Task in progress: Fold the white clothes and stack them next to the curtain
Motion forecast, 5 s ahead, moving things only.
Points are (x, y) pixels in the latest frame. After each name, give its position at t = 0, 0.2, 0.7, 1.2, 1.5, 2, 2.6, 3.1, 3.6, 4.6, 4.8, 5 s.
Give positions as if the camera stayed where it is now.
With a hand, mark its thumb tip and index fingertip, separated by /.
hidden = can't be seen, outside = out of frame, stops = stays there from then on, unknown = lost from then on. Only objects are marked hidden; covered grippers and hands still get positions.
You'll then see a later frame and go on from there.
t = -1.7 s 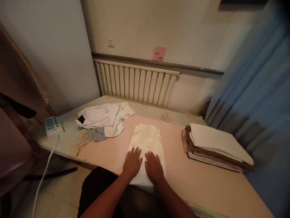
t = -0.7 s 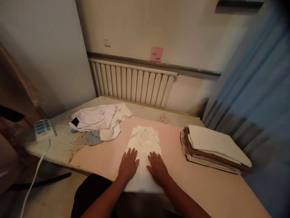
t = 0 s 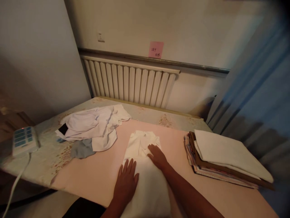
left hand: (136, 174)/(136, 162) (136, 174)/(136, 162) (136, 174)/(137, 162) (136, 174)/(137, 162) (136, 174)/(136, 162) (136, 173)/(136, 162) (136, 174)/(136, 162) (135, 178)/(135, 165) (116, 210)/(116, 197) (121, 212)/(119, 211) (118, 211)/(118, 210) (115, 217)/(114, 201)
right hand: (151, 153)/(149, 146) (164, 141)/(161, 140) (158, 136)/(159, 136) (160, 135)/(160, 134) (155, 147)/(154, 142) (147, 179)/(145, 167) (148, 188)/(147, 176) (149, 188)/(147, 177) stops

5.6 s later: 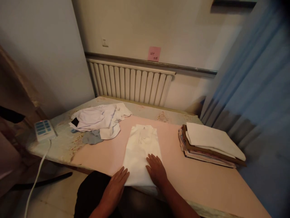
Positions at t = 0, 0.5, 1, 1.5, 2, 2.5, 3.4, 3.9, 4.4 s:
white collared shirt: (142, 154) (142, 154) (142, 154) (142, 154) (142, 154) (143, 153) (143, 149) (147, 168) (146, 154)
left hand: (120, 183)/(130, 173) (121, 180)/(128, 169) (126, 164)/(131, 156) (128, 159)/(133, 150) (128, 159)/(133, 150) (128, 158)/(133, 150) (132, 158)/(137, 149) (129, 181)/(137, 171) (136, 150)/(135, 157)
right hand: (148, 165)/(146, 159) (148, 165)/(146, 159) (148, 166)/(146, 159) (155, 185)/(152, 172) (163, 178)/(157, 169) (160, 163)/(155, 157) (154, 157)/(149, 149) (162, 181)/(156, 175) (159, 156)/(158, 161)

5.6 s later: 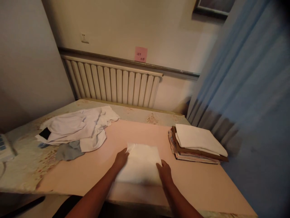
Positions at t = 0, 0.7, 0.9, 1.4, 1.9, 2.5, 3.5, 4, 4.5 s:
left hand: (127, 153)/(128, 151) (144, 167)/(144, 158) (144, 167)/(144, 157) (142, 167)/(144, 157) (136, 166)/(136, 156) (127, 169)/(127, 159) stops
right hand: (158, 162)/(157, 164) (160, 169)/(159, 164) (161, 168)/(161, 160) (143, 166)/(141, 159) (145, 169)/(143, 161) (150, 174)/(148, 165) (152, 176)/(150, 167) (152, 176)/(150, 167) unknown

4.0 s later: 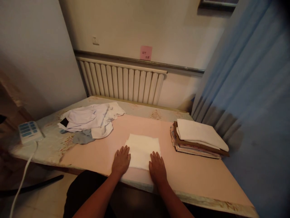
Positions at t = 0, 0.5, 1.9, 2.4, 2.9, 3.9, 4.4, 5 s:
white collared shirt: (142, 152) (142, 152) (142, 152) (142, 152) (142, 152) (143, 154) (136, 133) (136, 146)
left hand: (129, 155)/(129, 148) (129, 155)/(129, 148) (138, 150)/(138, 143) (136, 150)/(138, 144) (134, 149)/(136, 143) (134, 148)/(136, 143) (125, 139)/(127, 135) (123, 138)/(125, 138)

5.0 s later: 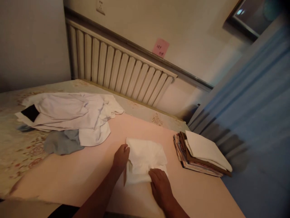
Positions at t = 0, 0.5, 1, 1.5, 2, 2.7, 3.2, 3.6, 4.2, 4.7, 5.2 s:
right hand: (154, 180)/(148, 174) (169, 163)/(169, 158) (168, 161)/(167, 157) (157, 170)/(153, 164) (157, 175)/(153, 174) (155, 175)/(146, 169) (155, 176)/(149, 168) (152, 171)/(148, 167) (151, 165)/(151, 168) (149, 167)/(149, 167) (151, 165)/(151, 168)

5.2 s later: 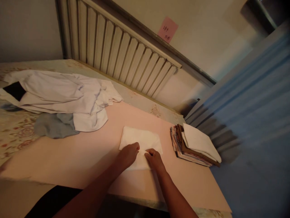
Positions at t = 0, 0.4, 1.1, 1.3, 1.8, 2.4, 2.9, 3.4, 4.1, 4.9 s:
left hand: (137, 151)/(138, 151) (136, 151)/(138, 151) (131, 146)/(135, 145) (133, 142)/(135, 142) (134, 140)/(134, 141) (134, 141)/(135, 142) (134, 141)/(134, 143) (134, 143)/(135, 144) (134, 159)/(136, 158) (127, 141)/(127, 136)
right hand: (147, 153)/(146, 156) (145, 156)/(144, 154) (149, 144)/(150, 147) (148, 142)/(149, 144) (147, 144)/(149, 145) (145, 150)/(144, 149) (146, 147)/(146, 148) (148, 150)/(143, 149) (150, 162)/(146, 161) (139, 169)/(137, 158)

